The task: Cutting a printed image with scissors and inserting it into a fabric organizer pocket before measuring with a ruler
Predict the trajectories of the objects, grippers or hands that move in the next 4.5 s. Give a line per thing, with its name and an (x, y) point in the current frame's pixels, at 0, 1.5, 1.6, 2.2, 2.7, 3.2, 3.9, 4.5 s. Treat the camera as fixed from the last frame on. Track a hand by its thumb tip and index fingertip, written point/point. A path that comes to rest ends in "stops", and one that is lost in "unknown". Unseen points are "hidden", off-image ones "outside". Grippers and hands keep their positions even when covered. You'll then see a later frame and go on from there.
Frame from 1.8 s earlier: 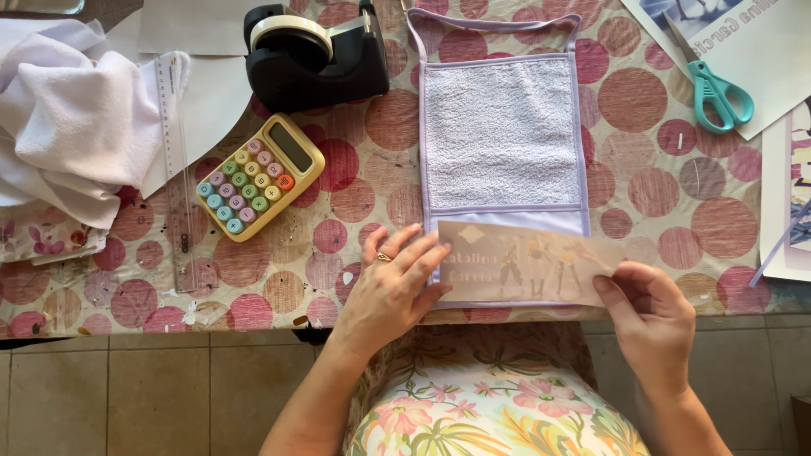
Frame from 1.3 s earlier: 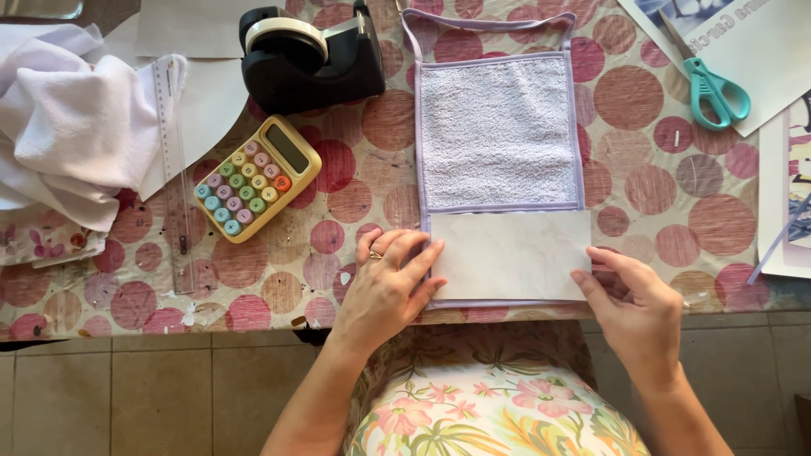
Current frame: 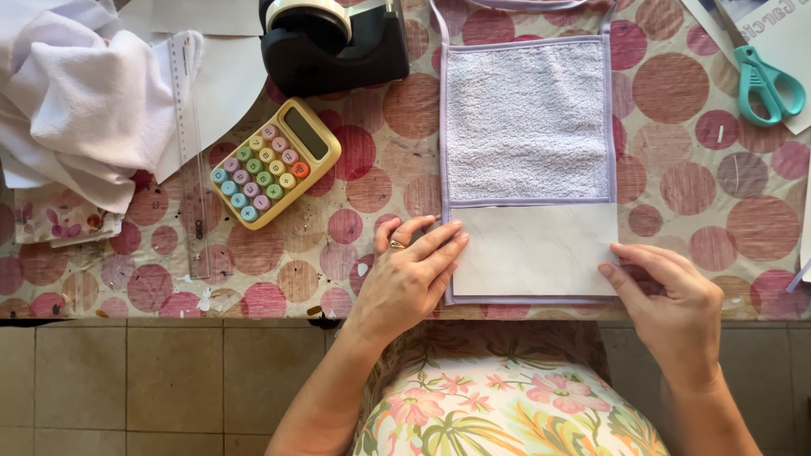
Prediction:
left hand: (454, 264)/(466, 238) (464, 273)/(465, 237) (463, 273)/(464, 238) (463, 273)/(464, 238) (449, 263)/(467, 239) (466, 277)/(465, 237) (468, 277)/(485, 248) (479, 272)/(521, 253)
right hand: (608, 268)/(618, 248) (603, 268)/(611, 250) (604, 269)/(611, 251) (602, 269)/(610, 251) (603, 269)/(610, 251) (602, 268)/(612, 250) (604, 267)/(611, 248) (603, 270)/(585, 234)

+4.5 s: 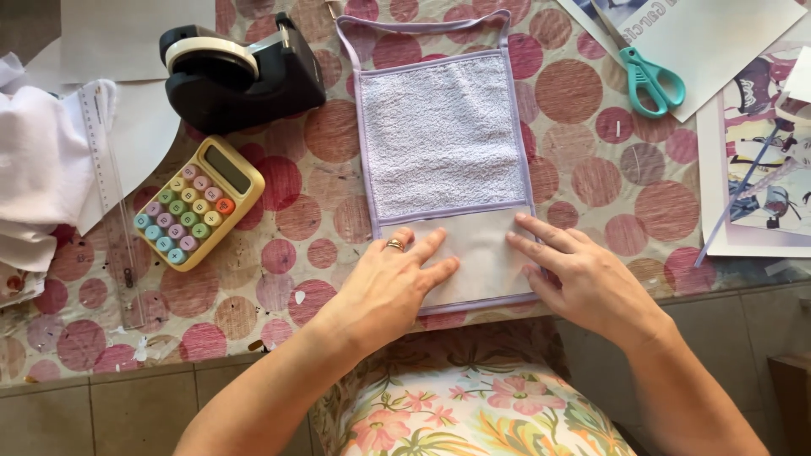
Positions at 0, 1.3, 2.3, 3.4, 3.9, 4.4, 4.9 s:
left hand: (416, 288)/(455, 265) (444, 286)/(461, 260) (429, 289)/(449, 269) (433, 297)/(447, 264) stops
right hand: (529, 272)/(508, 240) (531, 277)/(518, 247) (535, 275)/(520, 245) (535, 276)/(520, 245) (532, 277)/(531, 222) (520, 254)/(530, 211) (522, 251)/(536, 221)

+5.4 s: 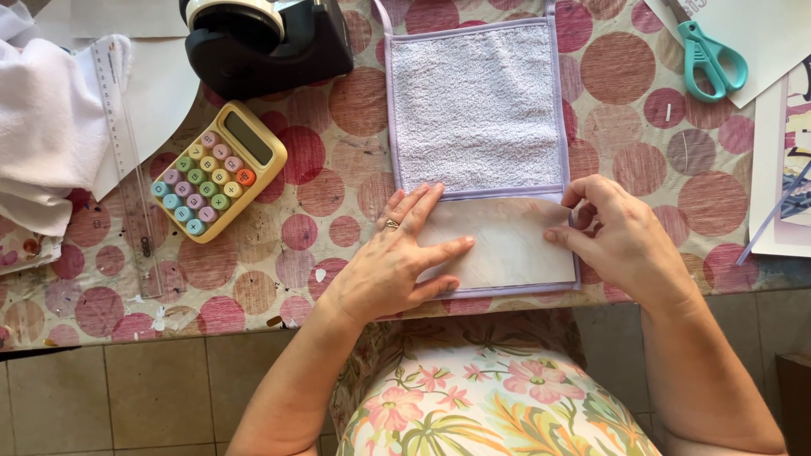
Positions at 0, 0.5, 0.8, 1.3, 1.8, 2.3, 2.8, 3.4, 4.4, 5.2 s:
left hand: (458, 279)/(473, 244) (458, 278)/(473, 229) (457, 282)/(473, 227) (425, 237)/(440, 201) (421, 230)/(427, 198) (424, 245)/(421, 221) (429, 257)/(431, 233) stops
right hand: (552, 235)/(567, 210) (555, 227)/(566, 218) (558, 224)/(566, 216) (560, 222)/(572, 218) (562, 219)/(575, 188) (558, 222)/(573, 197) (559, 219)/(574, 192) (557, 218)/(572, 187) (559, 218)/(569, 198) (560, 218)/(571, 198)

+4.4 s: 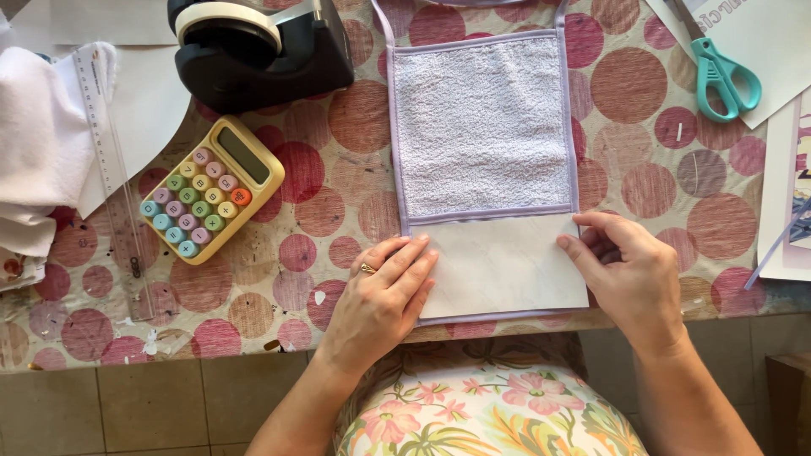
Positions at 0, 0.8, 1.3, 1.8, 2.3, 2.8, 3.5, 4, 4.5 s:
left hand: (431, 281)/(435, 254) (431, 280)/(433, 254) (426, 279)/(434, 255) (418, 274)/(416, 230) (420, 277)/(416, 233) (427, 284)/(410, 227) (427, 280)/(429, 261) stops

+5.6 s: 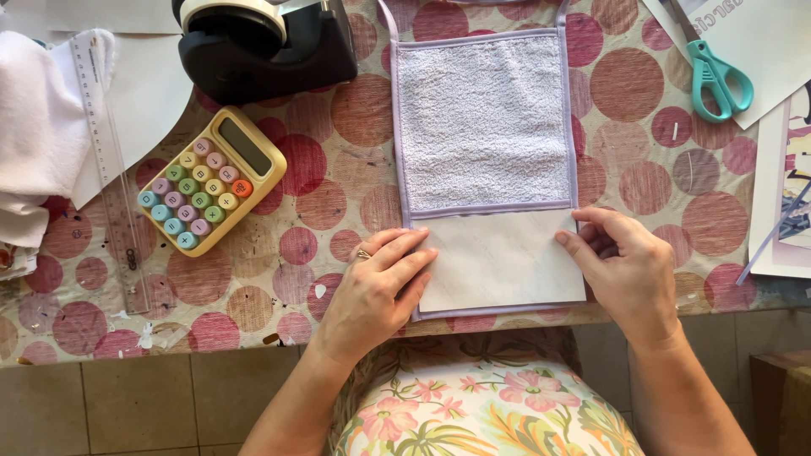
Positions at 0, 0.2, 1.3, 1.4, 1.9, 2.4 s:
left hand: (428, 273)/(434, 251) (427, 272)/(433, 251) (439, 297)/(468, 271) (434, 296)/(469, 269) (504, 264)/(509, 259) (509, 269)/(527, 246)
right hand: (563, 237)/(575, 217) (563, 236)/(575, 217) (529, 301)/(537, 230) (528, 303)/(537, 229) (528, 302)/(534, 227) (533, 288)/(538, 229)

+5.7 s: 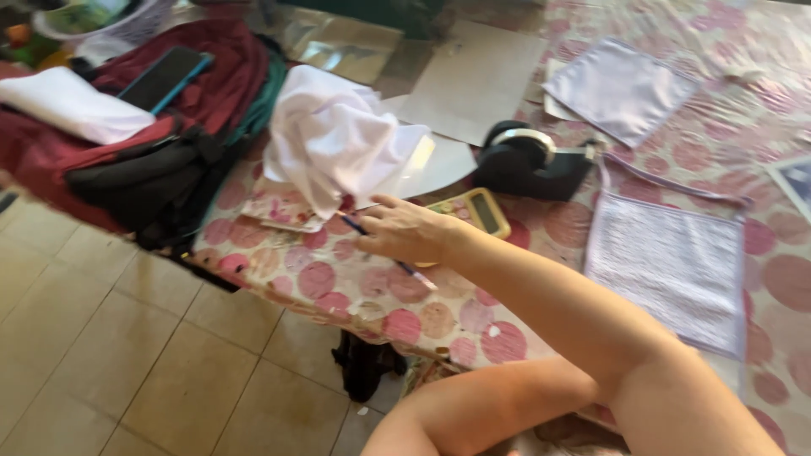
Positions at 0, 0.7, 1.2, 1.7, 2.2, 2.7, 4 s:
printed paper cutout: (678, 367) (643, 375) stops
clear plastic ruler: (403, 184) (803, 374) (714, 374) (719, 365) (724, 361) stops
blue pencil: (387, 251) outside (726, 324) outside outside outside outside
left hand: (776, 342)/(791, 317) (660, 394)/(685, 389) (683, 402)/(682, 379) (671, 402)/(710, 394) (679, 411)/(712, 391) stops
right hand: (368, 247)/(360, 244) outside (702, 307)/(732, 274) outside (785, 382)/(777, 372) (780, 388)/(771, 379) (771, 391)/(761, 383)

